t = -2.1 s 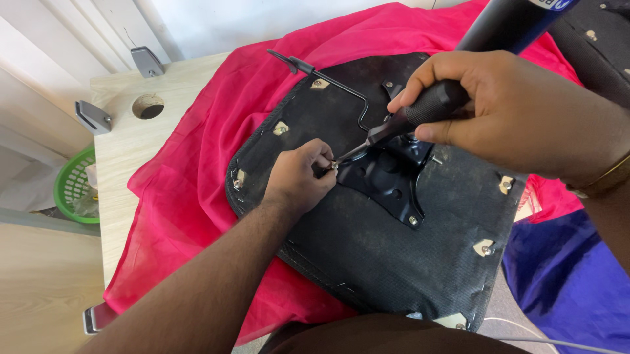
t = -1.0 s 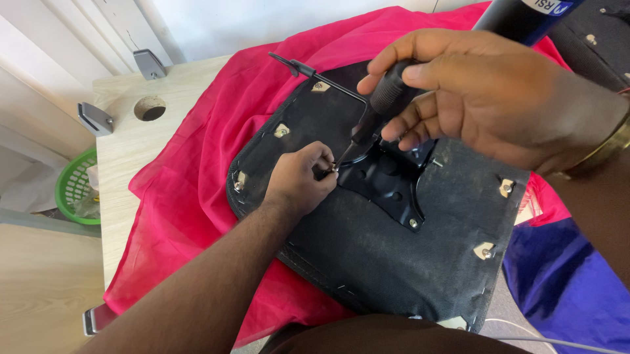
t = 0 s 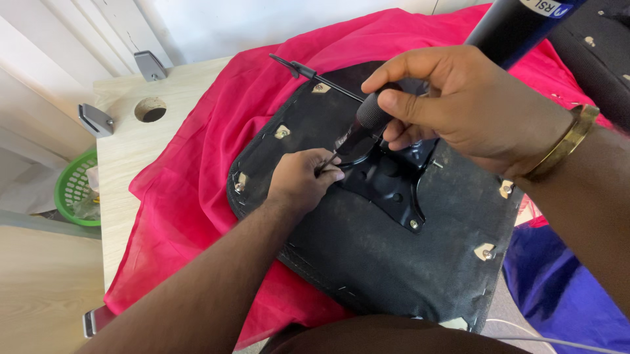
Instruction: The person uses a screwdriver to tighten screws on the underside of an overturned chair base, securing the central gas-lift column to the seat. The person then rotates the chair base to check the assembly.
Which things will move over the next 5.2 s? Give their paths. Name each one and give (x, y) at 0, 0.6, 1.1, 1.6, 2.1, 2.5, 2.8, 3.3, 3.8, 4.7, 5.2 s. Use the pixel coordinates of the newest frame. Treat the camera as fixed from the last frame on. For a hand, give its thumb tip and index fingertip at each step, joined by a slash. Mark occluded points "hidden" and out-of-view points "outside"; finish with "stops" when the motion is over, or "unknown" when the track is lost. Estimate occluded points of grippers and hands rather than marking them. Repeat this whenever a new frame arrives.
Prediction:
black-handled screwdriver: (365, 123) (412, 96) (409, 132) (409, 139) (412, 123) (406, 122) (401, 123) (377, 121) (369, 105) (376, 104) (370, 107)
small silver screw: (323, 168) (322, 173) (331, 173) (335, 168) stops
left hand: (342, 175)/(337, 163) (322, 174)/(336, 151) (329, 173)/(341, 149) (337, 171)/(335, 153) (340, 175)/(337, 169) (338, 174)/(336, 169) (338, 174)/(322, 151) (338, 173)/(321, 154) (336, 173)/(321, 156) (336, 172)/(323, 159) (339, 173)/(326, 160)
right hand: (386, 101)/(369, 94) (450, 68)/(430, 58) (440, 116)/(425, 101) (423, 134)/(412, 107) (434, 135)/(424, 102) (428, 128)/(417, 96) (421, 131)/(404, 102) (380, 128)/(368, 97) (377, 57)/(362, 74) (396, 67)/(374, 67) (362, 89)/(389, 77)

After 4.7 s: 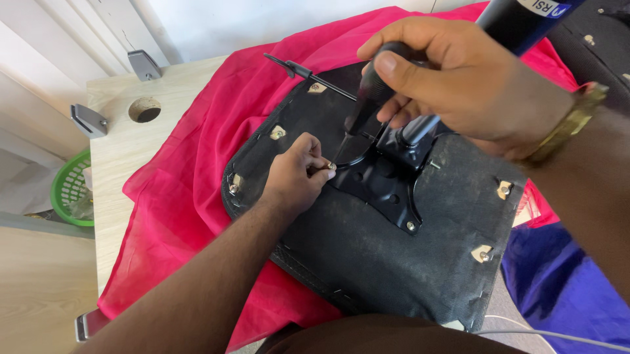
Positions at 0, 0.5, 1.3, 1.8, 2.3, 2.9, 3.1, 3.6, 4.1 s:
black-handled screwdriver: (367, 101) (362, 104) hidden hidden hidden hidden hidden (439, 166) (392, 111)
left hand: (330, 170)/(317, 158) (334, 171)/(320, 159) (323, 166)/(329, 161) (318, 174)/(327, 168) (331, 163)/(321, 170) (327, 175)/(317, 159) (328, 168)/(324, 168) stops
right hand: (386, 64)/(365, 64) (353, 86)/(380, 74) (379, 197)/(410, 204) (384, 222)/(410, 215) (384, 223)/(409, 213) (386, 224)/(413, 214) (390, 217)/(411, 189) (421, 159)/(420, 121) (407, 118)/(393, 76)

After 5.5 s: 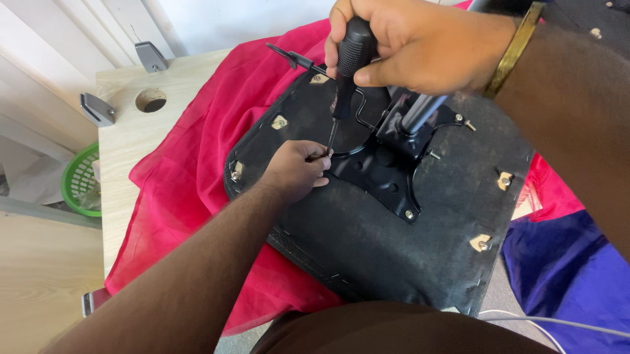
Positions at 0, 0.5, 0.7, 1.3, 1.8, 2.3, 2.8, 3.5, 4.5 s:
black-handled screwdriver: (345, 84) (343, 87) (333, 91) (333, 83) (333, 83) (330, 84) (338, 79) (335, 87) (350, 92)
left hand: (328, 163)/(332, 156) (328, 163)/(331, 158) (327, 163)/(331, 159) (328, 162)/(331, 155) (332, 164)/(330, 152) (334, 160)/(333, 150) (332, 162)/(332, 150) (331, 160)/(329, 143) (331, 158)/(329, 149)
right hand: (364, 83)/(335, 48) (355, 85)/(330, 56) (330, 85)/(314, 48) (339, 52)/(314, 41) (354, 34)/(323, 33) (336, 25)/(309, 29) (344, 20)/(332, 27) (344, 34)/(315, 51) (382, 24)/(348, 57)

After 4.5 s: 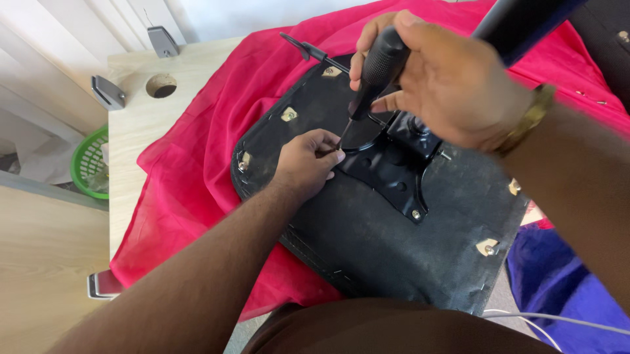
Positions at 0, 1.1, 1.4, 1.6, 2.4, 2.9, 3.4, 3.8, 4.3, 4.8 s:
black-handled screwdriver: (370, 88) (365, 102) (372, 101) (368, 89) (356, 99) (358, 102) (371, 93) (371, 92) (382, 93) (382, 93)
right hand: (410, 17)/(370, 51) (417, 37)/(366, 73) (439, 32)/(379, 59) (416, 27)/(369, 44) (390, 51)/(352, 69) (391, 70)/(355, 68) (411, 56)/(383, 51) (382, 83)/(373, 51) (396, 94)/(394, 55) (397, 95)/(389, 52)

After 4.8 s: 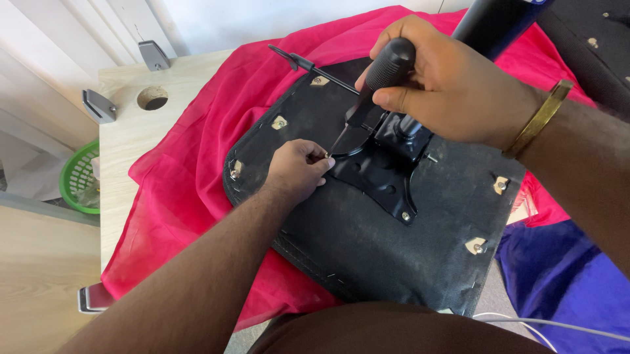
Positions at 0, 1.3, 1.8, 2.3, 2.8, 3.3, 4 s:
black-handled screwdriver: (367, 97) (344, 83) (332, 83) (343, 88) (345, 91) (350, 92) (353, 92)
right hand: (382, 99)/(372, 59) (352, 74)/(337, 36) (337, 79)/(321, 43) (337, 89)/(338, 37) (348, 85)/(339, 60) (371, 91)/(356, 81) (367, 93)/(347, 81)

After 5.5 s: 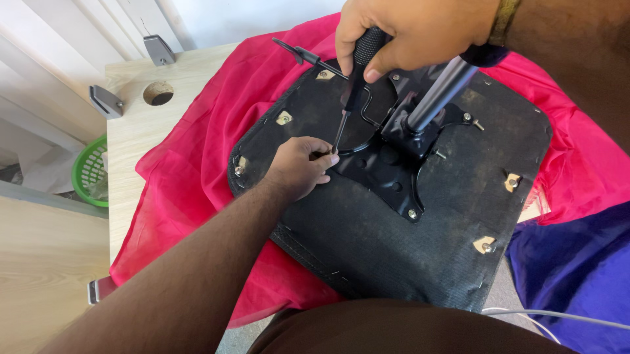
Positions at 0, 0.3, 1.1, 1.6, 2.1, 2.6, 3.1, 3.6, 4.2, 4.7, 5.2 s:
black-handled screwdriver: (355, 84) (352, 81) (352, 79) (352, 81) (353, 83) (343, 93) (364, 105) (424, 206) (426, 209) stops
left hand: (336, 158)/(335, 156) (335, 159)/(335, 155) (334, 160)/(334, 156) (334, 159)/(333, 155) (334, 160)/(334, 156) (332, 160)/(332, 157) (338, 159)/(333, 160) (326, 150)/(328, 148) (321, 161)/(317, 163) (330, 155)/(317, 161) (321, 160)/(317, 164)
right hand: (371, 81)/(354, 74) (365, 75)/(346, 67) (366, 74)/(349, 68) (367, 77)/(350, 69) (362, 81)/(344, 70) (350, 93)/(342, 75) (383, 107)/(381, 78) (435, 235)/(446, 219) (426, 231)/(444, 230) stops

